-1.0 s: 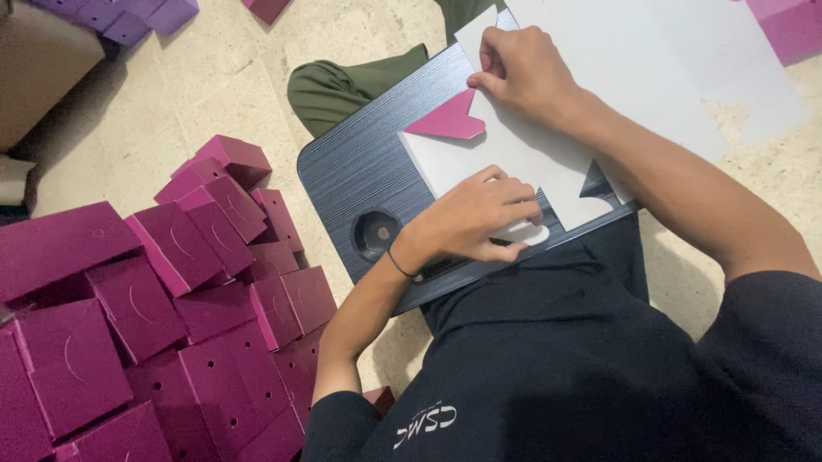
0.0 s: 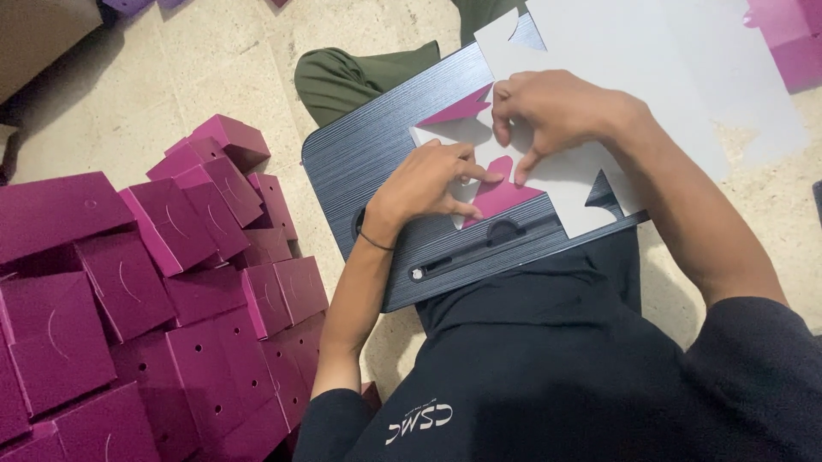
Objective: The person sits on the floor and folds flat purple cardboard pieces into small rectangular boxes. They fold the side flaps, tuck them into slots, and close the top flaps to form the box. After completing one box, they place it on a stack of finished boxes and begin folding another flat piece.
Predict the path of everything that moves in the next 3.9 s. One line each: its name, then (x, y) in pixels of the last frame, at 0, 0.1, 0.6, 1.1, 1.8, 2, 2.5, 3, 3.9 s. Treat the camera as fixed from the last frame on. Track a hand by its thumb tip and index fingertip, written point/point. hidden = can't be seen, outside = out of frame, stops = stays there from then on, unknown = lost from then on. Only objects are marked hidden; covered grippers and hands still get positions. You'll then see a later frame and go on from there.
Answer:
flat purple and white cardboard box blank: (606, 98) (604, 97) (604, 101) (603, 103) (601, 104) (602, 104) (607, 107) (609, 97) (513, 109)
left hand: (481, 222)/(498, 178) (476, 227)/(499, 179) (469, 225)/(502, 177) (496, 205)/(502, 182) (537, 189)/(504, 174) (537, 189)/(500, 176) (489, 215)/(502, 172) (487, 226)/(472, 164) (363, 82)/(369, 61)
right hand: (518, 189)/(512, 145) (522, 193)/(512, 146) (519, 194)/(509, 147) (518, 194)/(508, 149) (517, 180)/(502, 142) (519, 180)/(502, 142) (517, 193)/(509, 147) (485, 148)/(505, 121) outside

